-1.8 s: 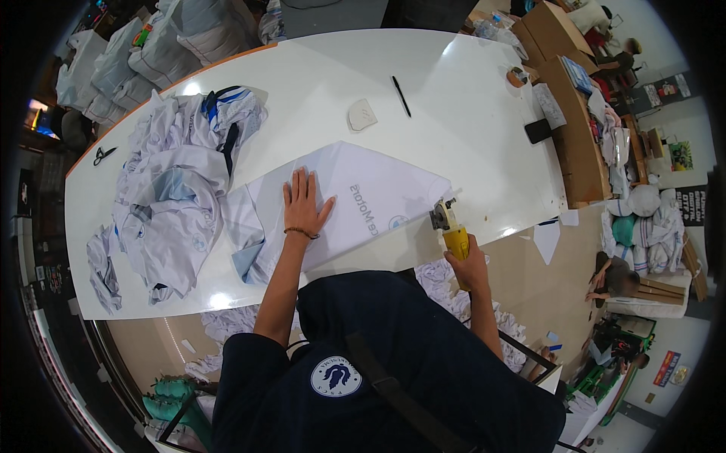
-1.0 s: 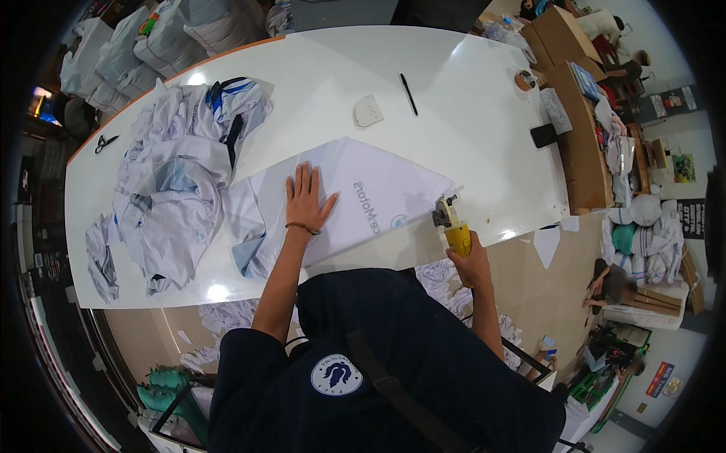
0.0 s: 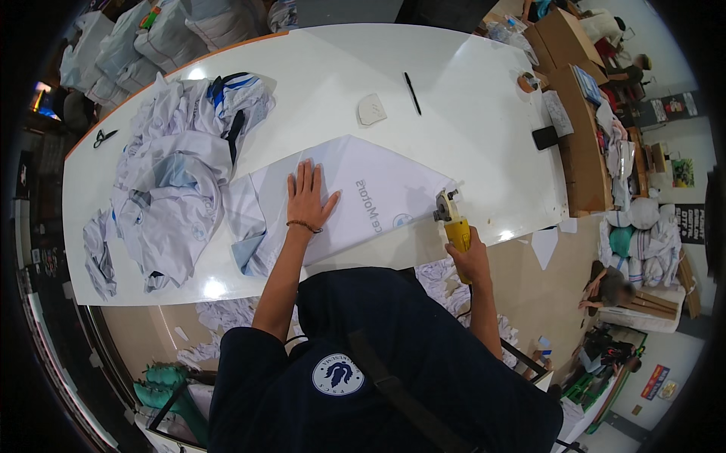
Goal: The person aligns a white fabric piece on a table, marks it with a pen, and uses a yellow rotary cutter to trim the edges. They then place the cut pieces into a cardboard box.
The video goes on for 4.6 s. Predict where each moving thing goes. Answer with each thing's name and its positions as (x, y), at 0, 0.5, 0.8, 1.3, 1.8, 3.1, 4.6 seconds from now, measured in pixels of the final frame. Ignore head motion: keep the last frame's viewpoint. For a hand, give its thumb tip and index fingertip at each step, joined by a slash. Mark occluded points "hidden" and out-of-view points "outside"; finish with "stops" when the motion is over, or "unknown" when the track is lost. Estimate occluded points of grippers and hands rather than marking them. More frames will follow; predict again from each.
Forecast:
yellow electric rotary cutter: (456, 228) (453, 223) (452, 223) (451, 223) (452, 221) (460, 211) (480, 190)
right hand: (449, 246)/(464, 230) (445, 239)/(460, 227) (442, 237)/(458, 229) (438, 235)/(455, 230) (437, 230)/(453, 229) (445, 210)/(457, 216) (491, 207)/(490, 185)

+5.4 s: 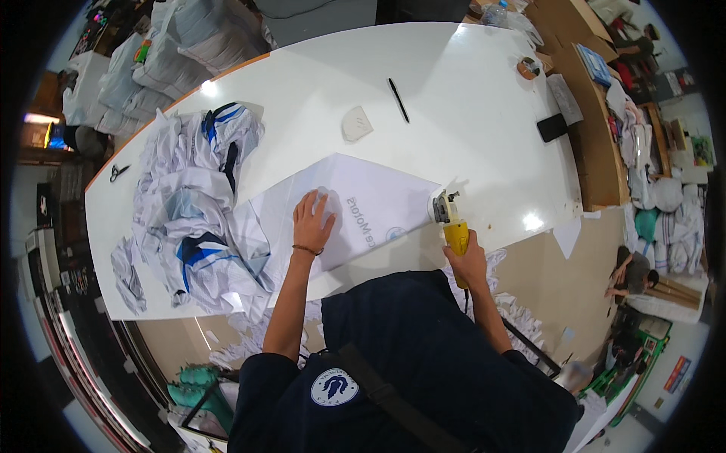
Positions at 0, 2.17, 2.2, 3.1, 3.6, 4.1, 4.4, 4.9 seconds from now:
yellow electric rotary cutter: (454, 231) (448, 223) (448, 223) (473, 207) (496, 182) (500, 155) (504, 138) (508, 152)
white fabric piece with printed lettering: (343, 211) (343, 211) (343, 211) (343, 211) (343, 211) (343, 211) (343, 211) (312, 222)
left hand: (333, 216)/(326, 196) (344, 225)/(336, 200) (344, 225)/(336, 200) (344, 220)/(335, 196) (412, 224)/(408, 199) (453, 250)/(459, 223) (445, 257)/(450, 251) (344, 298)/(337, 287)
right hand: (447, 248)/(465, 233) (438, 231)/(456, 231) (438, 231)/(456, 230) (463, 213)/(475, 214) (490, 190)/(492, 189) (499, 162)/(506, 159) (499, 144)/(513, 137) (386, 222)/(380, 195)

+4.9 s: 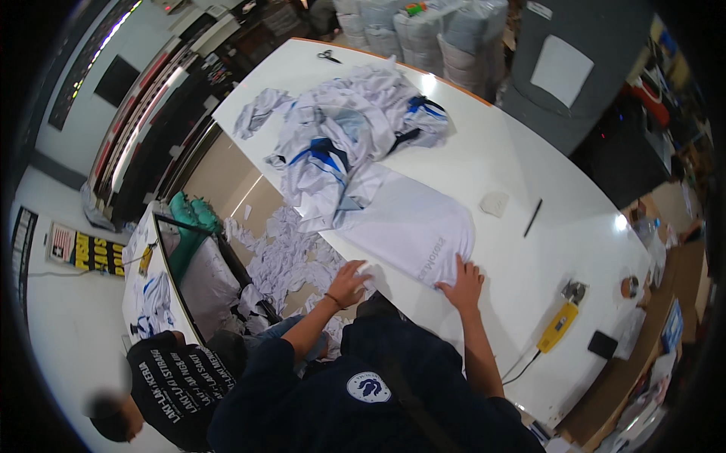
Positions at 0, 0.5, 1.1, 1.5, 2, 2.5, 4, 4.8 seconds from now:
white fabric piece with printed lettering: (408, 224) (410, 290) (259, 107) (260, 113) (260, 113) hidden hidden hidden
left hand: (364, 288)/(370, 276) (411, 279)/(419, 263) (255, 128)/(253, 121) (312, 262)/(312, 265) (339, 239)/(337, 241) (345, 257)/(345, 250) (472, 381)/(494, 385) (446, 419)/(447, 423)
right hand: (445, 279)/(461, 260) (414, 287)/(411, 273) (445, 264)/(453, 264) (403, 278)/(418, 277) (391, 283)/(407, 281) (371, 302)/(388, 298) (374, 350)/(370, 350) (391, 348)/(393, 353)

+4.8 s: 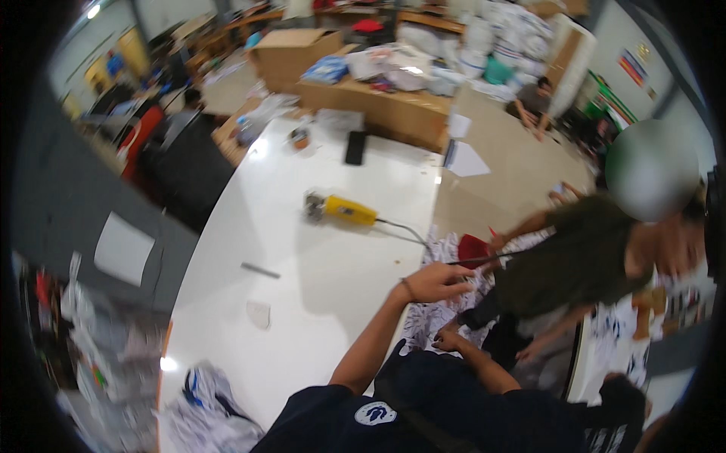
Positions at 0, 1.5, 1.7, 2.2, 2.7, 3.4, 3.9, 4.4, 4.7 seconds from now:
cardboard organizer box with three compartments: (649, 308) (649, 308) (649, 308) (649, 308) (649, 308) (650, 311) (672, 279) (598, 229) (500, 312)
bundle of paper pattern templates: hidden hidden hidden hidden hidden (644, 331) (672, 305) (617, 236) (516, 287)
left hand: (470, 288)/(474, 281) (341, 270)/(341, 268) (418, 329)/(429, 319) (443, 307)/(442, 285) (464, 310)/(459, 300) (488, 289)/(479, 285) (453, 298)/(444, 300) (464, 321)/(452, 322) (425, 377)/(425, 375)
right hand: (432, 347)/(436, 341) (463, 342)/(465, 344) (471, 327)/(471, 330) (568, 319)/(565, 318) (636, 305)/(634, 308) (637, 321)/(637, 324) (663, 300)/(667, 300) (607, 265)/(608, 264) (528, 312)/(522, 311)

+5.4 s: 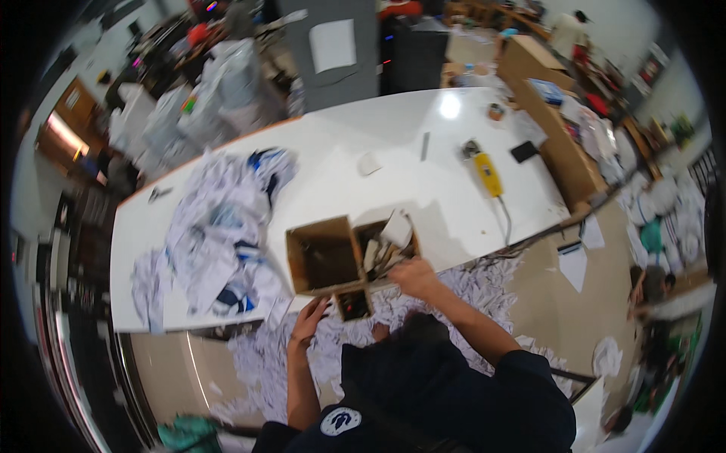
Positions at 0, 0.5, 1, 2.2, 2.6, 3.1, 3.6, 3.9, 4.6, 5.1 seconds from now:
cardboard organizer box with three compartments: (346, 259) (326, 228) (325, 226) (328, 225) (328, 226) (328, 227) (306, 235) (297, 222) (297, 227) (298, 229)
bundle of paper pattern templates: (387, 243) (364, 216) (360, 215) (367, 229) (369, 235) (373, 243) (416, 160) (421, 205) (415, 200) (415, 200)
left hand: (322, 302)/(327, 297) (324, 272)/(313, 271) (271, 252)/(252, 253) (283, 234)/(279, 229) (285, 232)/(280, 229) (281, 227)/(277, 220) (253, 238)/(248, 232) (259, 223)/(253, 216) (302, 222)/(296, 211) (302, 223)/(295, 213)
right hand: (397, 282)/(395, 280) (381, 237)/(379, 226) (382, 215)/(366, 191) (383, 241)/(363, 225) (385, 243)/(367, 225) (386, 242)/(373, 236) (422, 169)/(432, 152) (423, 204)/(436, 191) (351, 242)/(336, 239) (340, 251)/(334, 249)

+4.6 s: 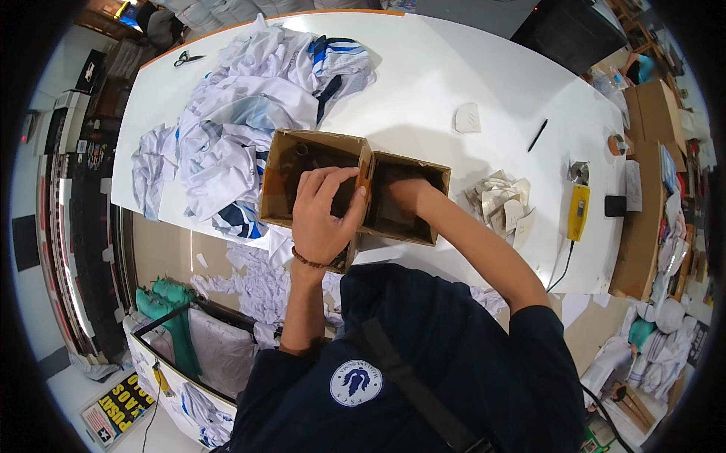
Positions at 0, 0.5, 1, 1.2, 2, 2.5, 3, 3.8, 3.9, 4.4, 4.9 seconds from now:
cardboard organizer box with three compartments: (347, 190) (347, 192) (346, 193) (346, 193) (347, 164) stops
curved white paper template with yellow writing: hidden hidden (395, 222) (410, 212) (447, 244) (451, 250) (479, 221) (423, 212) (422, 211) (415, 202) (415, 202)
pointed white paper template with dark writing: hidden hidden hidden hidden (513, 204) (520, 206) (520, 206) (521, 207) (521, 208) (529, 208) (516, 212)
left hand: (356, 189)/(354, 172) (356, 191)/(352, 173) (355, 191)/(349, 173) (358, 192)/(351, 173) (347, 148)/(342, 128) (424, 282)/(431, 266) (445, 251)/(440, 215) (429, 227)/(424, 212) (426, 225)/(421, 209) (416, 216)/(409, 197) (419, 217)/(411, 196)
right hand: (403, 204)/(387, 188) (386, 205)/(378, 196) (401, 209)/(393, 202) (428, 196)/(418, 178) (505, 232)/(516, 212) (458, 256)/(468, 242) (482, 240)/(479, 231) (496, 217)/(507, 214) (501, 216)/(516, 211) (510, 217)/(524, 210) (514, 219)/(509, 200)

